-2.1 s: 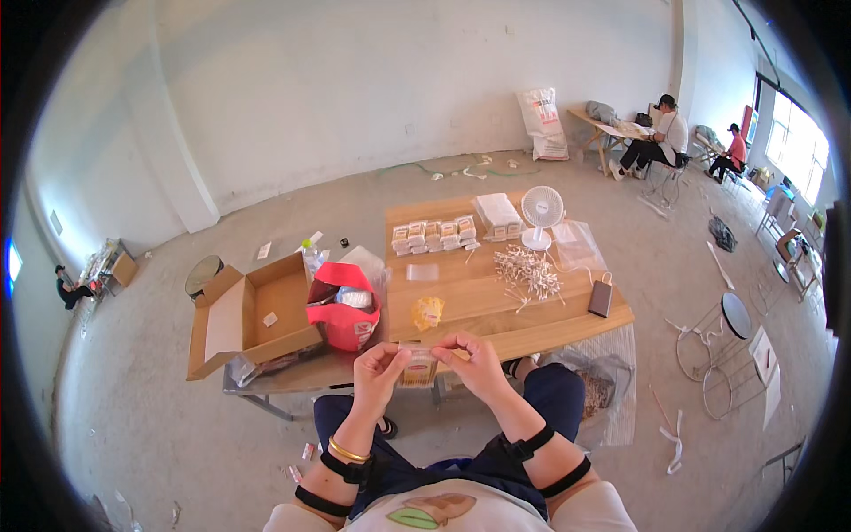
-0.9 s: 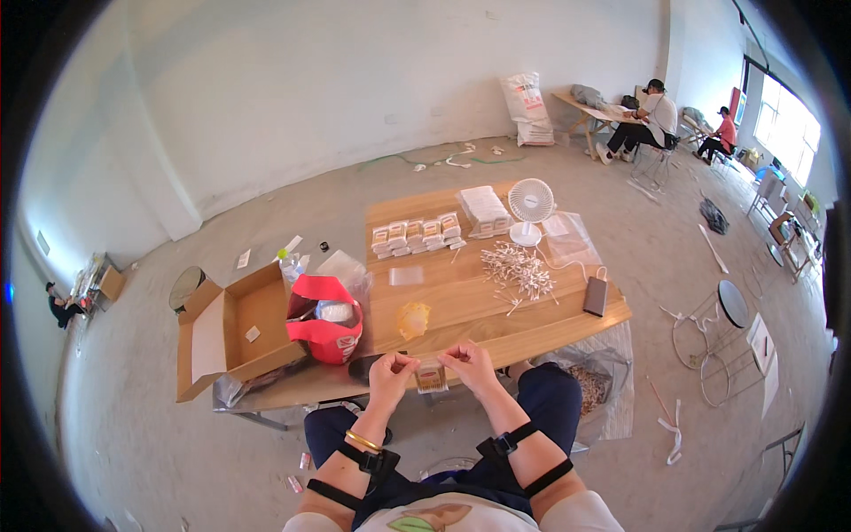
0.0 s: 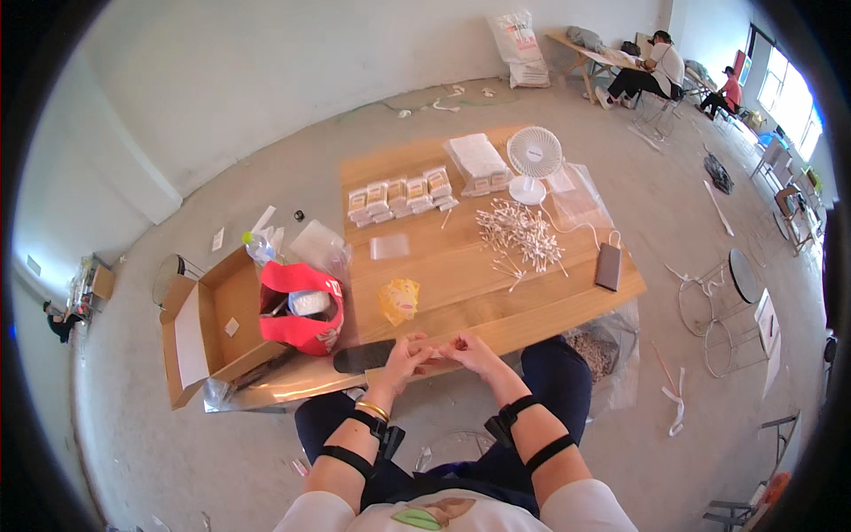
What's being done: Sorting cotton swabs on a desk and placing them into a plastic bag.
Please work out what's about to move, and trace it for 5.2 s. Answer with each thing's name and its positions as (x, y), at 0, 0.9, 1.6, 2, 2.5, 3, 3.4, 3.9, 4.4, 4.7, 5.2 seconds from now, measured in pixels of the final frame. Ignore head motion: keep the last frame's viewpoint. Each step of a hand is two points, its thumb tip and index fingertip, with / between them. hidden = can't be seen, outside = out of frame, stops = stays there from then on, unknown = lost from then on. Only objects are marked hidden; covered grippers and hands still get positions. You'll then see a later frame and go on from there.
filled packet of cotton swabs: (432, 359) (332, 203) (350, 204) (351, 200) (360, 194) stops
empty clear plastic bag: hidden hidden hidden hidden (387, 254) (391, 248) (404, 292) (392, 349) (394, 373) (385, 378) (380, 401)
left hand: (431, 348)/(424, 337) (330, 212)/(323, 214) (344, 209)/(336, 207) (345, 207)/(338, 206) (395, 265)/(387, 254) (384, 246)/(378, 248) (375, 289)/(372, 289) (403, 365)/(392, 361) (379, 377)/(382, 381) (385, 396)/(361, 371) (395, 412)/(370, 376)
right hand: (438, 350)/(448, 351) (463, 331)/(466, 317) (463, 331)/(464, 315) (463, 330)/(463, 317) (462, 327)/(462, 316) (461, 323)/(462, 316) (422, 313)/(409, 317) (404, 362)/(409, 360) (385, 392)/(393, 387) (395, 377)/(404, 379) (391, 393)/(400, 393)

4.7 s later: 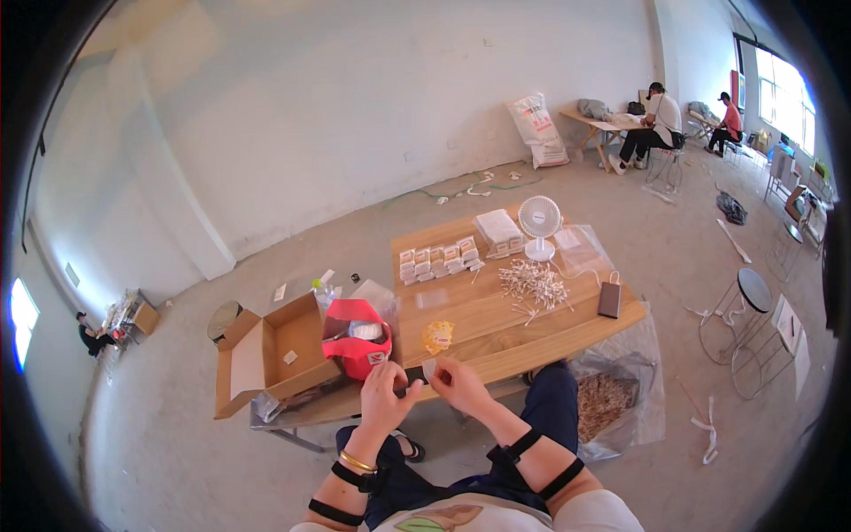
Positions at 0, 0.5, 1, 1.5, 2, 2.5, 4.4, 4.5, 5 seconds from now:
empty clear plastic bag: (422, 374) (416, 391) (386, 395) (384, 395) (392, 389) (397, 383) (388, 384) stops
left hand: (420, 389)/(403, 369) (427, 403)/(411, 368) (401, 408)/(384, 385) (390, 407)/(380, 385) (397, 405)/(389, 379) (408, 402)/(405, 375) (495, 376)/(492, 352) stops
right hand: (429, 377)/(436, 380) (425, 390)/(433, 392) (424, 402)/(431, 405) (452, 409)/(455, 415) (452, 415)/(455, 420) (454, 414)/(456, 419) (519, 307)/(522, 300) (517, 319)/(519, 313) (499, 335)/(522, 313)

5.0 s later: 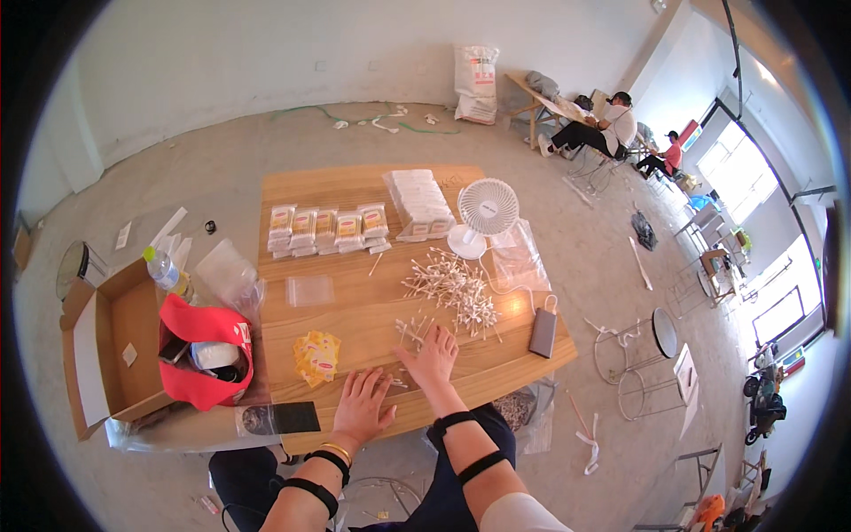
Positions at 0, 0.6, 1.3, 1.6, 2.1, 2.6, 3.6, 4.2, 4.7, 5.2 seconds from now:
small bunch of cotton swabs: (391, 382) (392, 368) (389, 380) (377, 383) (369, 387) (375, 386) (376, 383) (378, 387) (368, 386) (367, 374)
left hand: (392, 408)/(389, 376) (392, 409)/(386, 374) (387, 392)/(375, 341) (387, 399)/(384, 367) (379, 398)/(374, 366) (374, 406)/(373, 377) (375, 404)/(363, 369) (375, 404)/(364, 369) (377, 403)/(362, 366) (387, 394)/(362, 353)
right hand: (398, 348)/(431, 324) (401, 359)/(403, 350) (411, 360)/(404, 357) (390, 353)/(384, 353) (385, 363)/(380, 358) (392, 305)/(406, 282) (373, 340)/(378, 328) (389, 363)/(385, 361) (414, 374)/(418, 359) (406, 378)/(418, 356)

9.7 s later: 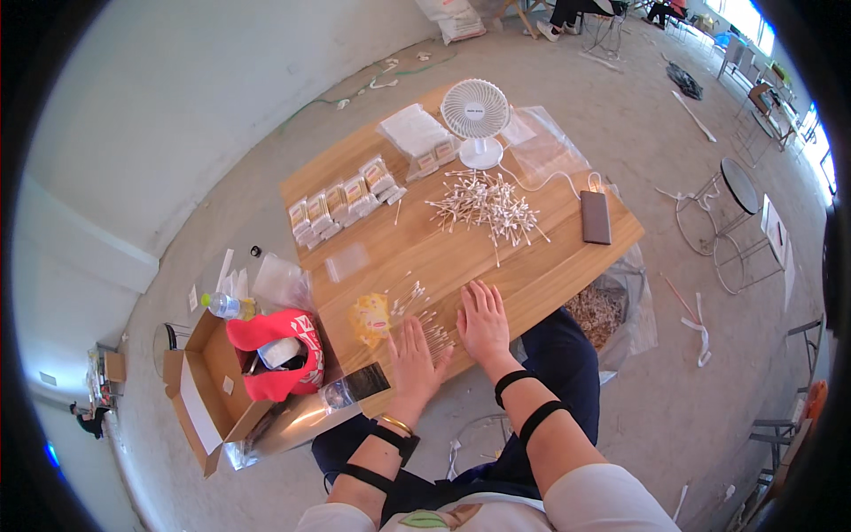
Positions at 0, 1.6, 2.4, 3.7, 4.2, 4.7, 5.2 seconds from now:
left hand: (450, 348)/(412, 318) (440, 327)/(412, 293) (405, 347)/(377, 316) (401, 327)/(371, 302) (430, 346)/(402, 320) (441, 380)/(421, 353) (463, 369)/(432, 339)
right hand: (461, 312)/(466, 287) (459, 313)/(464, 288) (462, 313)/(466, 288) (453, 307)/(449, 289) (431, 335)/(425, 316) (446, 339)/(439, 331) (439, 338)/(437, 333)

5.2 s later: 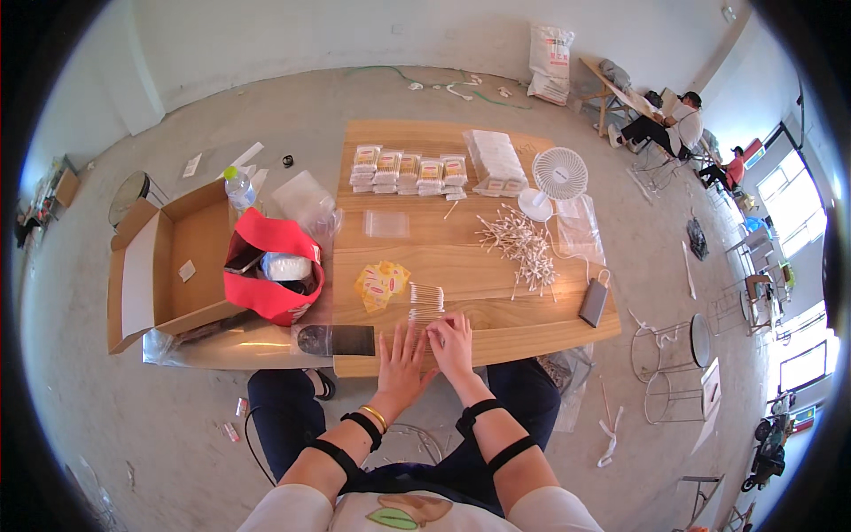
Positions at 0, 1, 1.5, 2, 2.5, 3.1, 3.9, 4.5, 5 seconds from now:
left hand: (437, 370)/(423, 332) (422, 365)/(399, 326) (427, 363)/(402, 323) (433, 355)/(423, 322) (433, 351)/(424, 321) (433, 349)/(424, 324) (411, 351)/(394, 315) (426, 365)/(411, 327) (373, 301)/(359, 289)
right hand: (430, 333)/(431, 328) (423, 364)/(436, 327) (420, 362)/(438, 326) (416, 362)/(435, 328) (413, 361)/(432, 327) (412, 361)/(431, 327) (410, 363)/(435, 327) (413, 363)/(434, 327) (376, 359)/(399, 324)

